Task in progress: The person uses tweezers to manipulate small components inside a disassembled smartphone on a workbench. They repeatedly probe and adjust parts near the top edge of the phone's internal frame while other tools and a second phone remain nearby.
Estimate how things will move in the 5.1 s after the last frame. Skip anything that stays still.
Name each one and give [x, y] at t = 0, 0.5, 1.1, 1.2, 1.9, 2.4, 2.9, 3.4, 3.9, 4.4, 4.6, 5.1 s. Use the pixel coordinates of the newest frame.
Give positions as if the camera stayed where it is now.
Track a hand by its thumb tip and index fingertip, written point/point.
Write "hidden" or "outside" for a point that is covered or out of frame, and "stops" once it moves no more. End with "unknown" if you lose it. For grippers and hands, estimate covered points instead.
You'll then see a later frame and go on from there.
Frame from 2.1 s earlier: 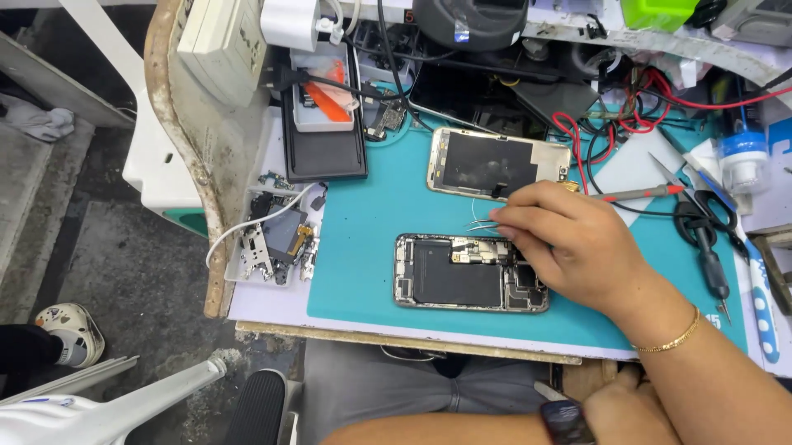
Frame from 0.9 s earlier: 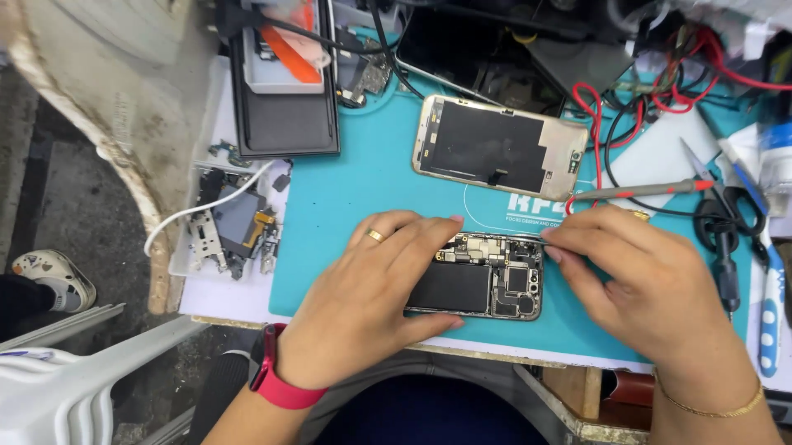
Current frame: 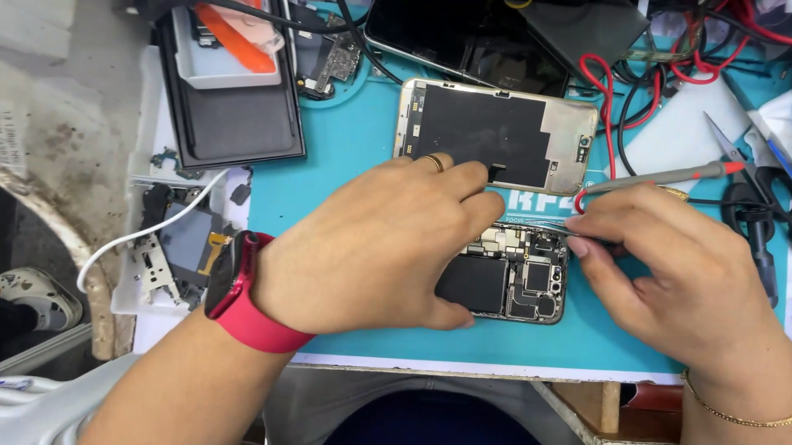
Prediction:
curved metal tweezers: [563, 230] [561, 225] [551, 183] [548, 181] [542, 183] [540, 184] [543, 183] [567, 220] [548, 229] [541, 225] stops
thin white wire: [460, 211] [460, 210] [496, 166] [496, 167] [495, 169] [496, 169] [496, 169] hidden hidden hidden hidden hidden
left hand: [464, 325]/[461, 239] [472, 153]/[464, 155] [474, 162]/[498, 128] [474, 162]/[497, 132] [473, 161]/[501, 127] [471, 161]/[501, 129] [470, 164]/[500, 132] [493, 309]/[474, 232] [489, 233]/[463, 239] [475, 227]/[440, 246] stops
right hand: [579, 237]/[576, 225] [572, 236]/[567, 222] [589, 200]/[559, 196] [595, 198]/[553, 196] [585, 195]/[544, 199] [583, 196]/[541, 200] [593, 201]/[549, 203] [580, 227]/[567, 209] [567, 239]/[558, 230] [573, 233]/[559, 228] stops

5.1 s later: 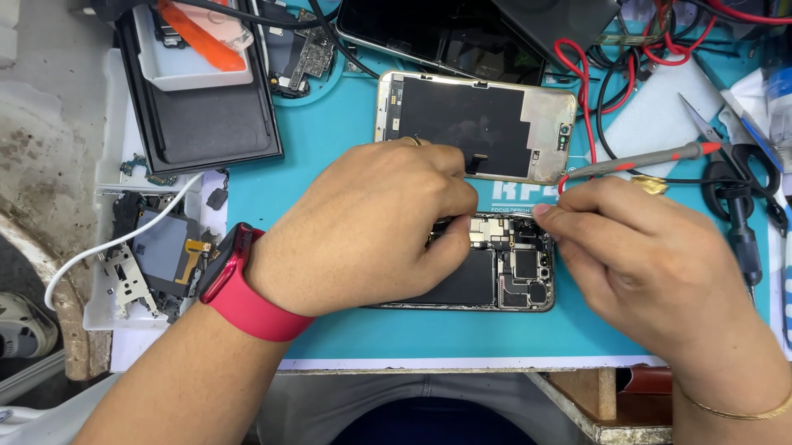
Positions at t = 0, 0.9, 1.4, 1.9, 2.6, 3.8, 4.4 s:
curved metal tweezers: [527, 215] [525, 217] [524, 214] [525, 214] [533, 217] [546, 225] [535, 218]
left hand: [461, 218]/[425, 241] [462, 214]/[431, 235] [461, 215]/[434, 233] [465, 216]/[440, 228] [467, 216]/[439, 237] [503, 215]/[486, 235] [471, 203]/[456, 211]
right hand: [561, 220]/[542, 216] [559, 220]/[543, 215] [560, 219]/[545, 218] [555, 223]/[545, 218] [551, 220]/[533, 213] [572, 229]/[564, 211] [555, 225]/[547, 217]

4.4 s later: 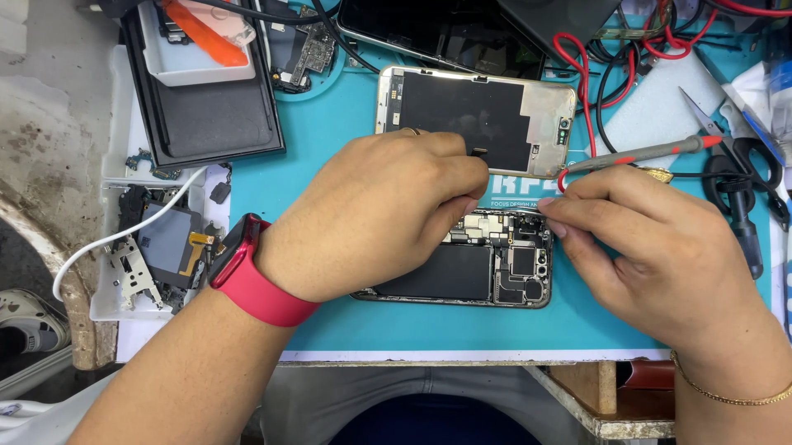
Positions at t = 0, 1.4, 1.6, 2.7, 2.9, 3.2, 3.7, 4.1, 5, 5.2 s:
curved metal tweezers: [535, 211] [522, 213] [536, 210] [521, 210] [515, 208] [519, 210] [515, 210] [529, 212] [516, 208] [520, 210]
left hand: [471, 196]/[456, 204] [459, 190]/[448, 213] [461, 189]/[443, 216] [457, 193]/[454, 210] [456, 195]/[446, 213] [457, 192]/[447, 214] [470, 193]/[457, 207] stops
right hand: [555, 219]/[547, 210] [558, 218]/[546, 216] [564, 219]/[550, 214] [565, 213]/[541, 213] [552, 213]/[535, 210] [554, 217]/[537, 214] [550, 215]/[531, 214] [552, 218]/[540, 209] [536, 217]/[532, 216] [543, 215]/[526, 210]

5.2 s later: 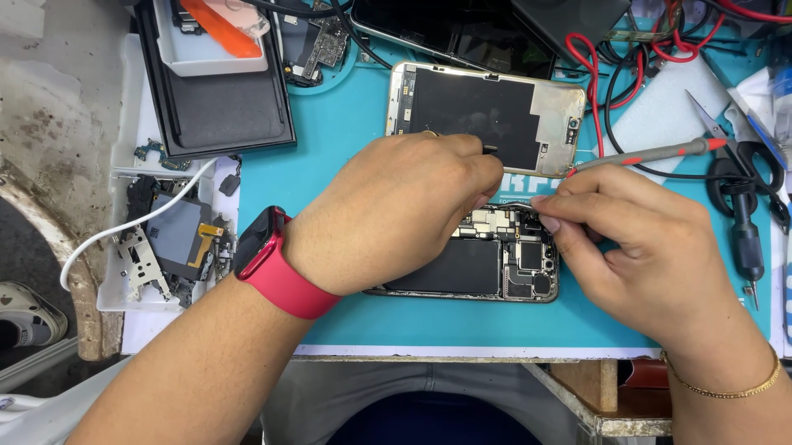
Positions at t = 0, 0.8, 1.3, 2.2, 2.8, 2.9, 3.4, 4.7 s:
curved metal tweezers: [530, 208] [534, 212] [543, 219] [535, 210] [527, 209] [528, 208] [522, 209] [546, 207]
left hand: [476, 188]/[470, 202] [473, 192]/[470, 204] [477, 191]/[471, 202] [480, 150]/[440, 172] [460, 189]/[454, 204] [463, 189]/[454, 204] [457, 189]/[456, 203] [509, 192]/[494, 212]
right hand: [552, 213]/[536, 207] [555, 213]/[540, 211] [555, 221]/[542, 213] [560, 208]/[548, 207] [546, 215]/[540, 210] [546, 215]/[542, 212] [537, 216]/[539, 219] [572, 210]/[562, 203]

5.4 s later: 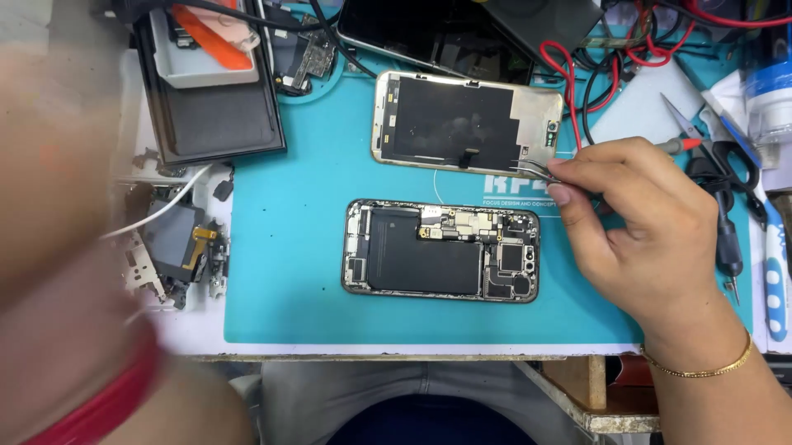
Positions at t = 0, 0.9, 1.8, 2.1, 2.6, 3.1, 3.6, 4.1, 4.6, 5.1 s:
curved metal tweezers: [547, 174] [533, 204] [511, 208] [514, 206] [509, 207] [502, 205] [512, 208] [503, 206] [512, 208] [504, 207]
left hand: [105, 126]/[70, 88] [462, 169]/[457, 182] [428, 181]/[446, 189] [429, 180]/[445, 186] [435, 185]/[448, 187] stops
right hand: [558, 175]/[552, 168] [547, 210]/[540, 202] [527, 212]/[523, 209] [527, 208]/[524, 207] [527, 213]/[522, 210] [521, 209]/[518, 214] [526, 211]/[521, 212] [519, 211]/[519, 217] [528, 210]/[528, 216] [517, 212]/[526, 222]

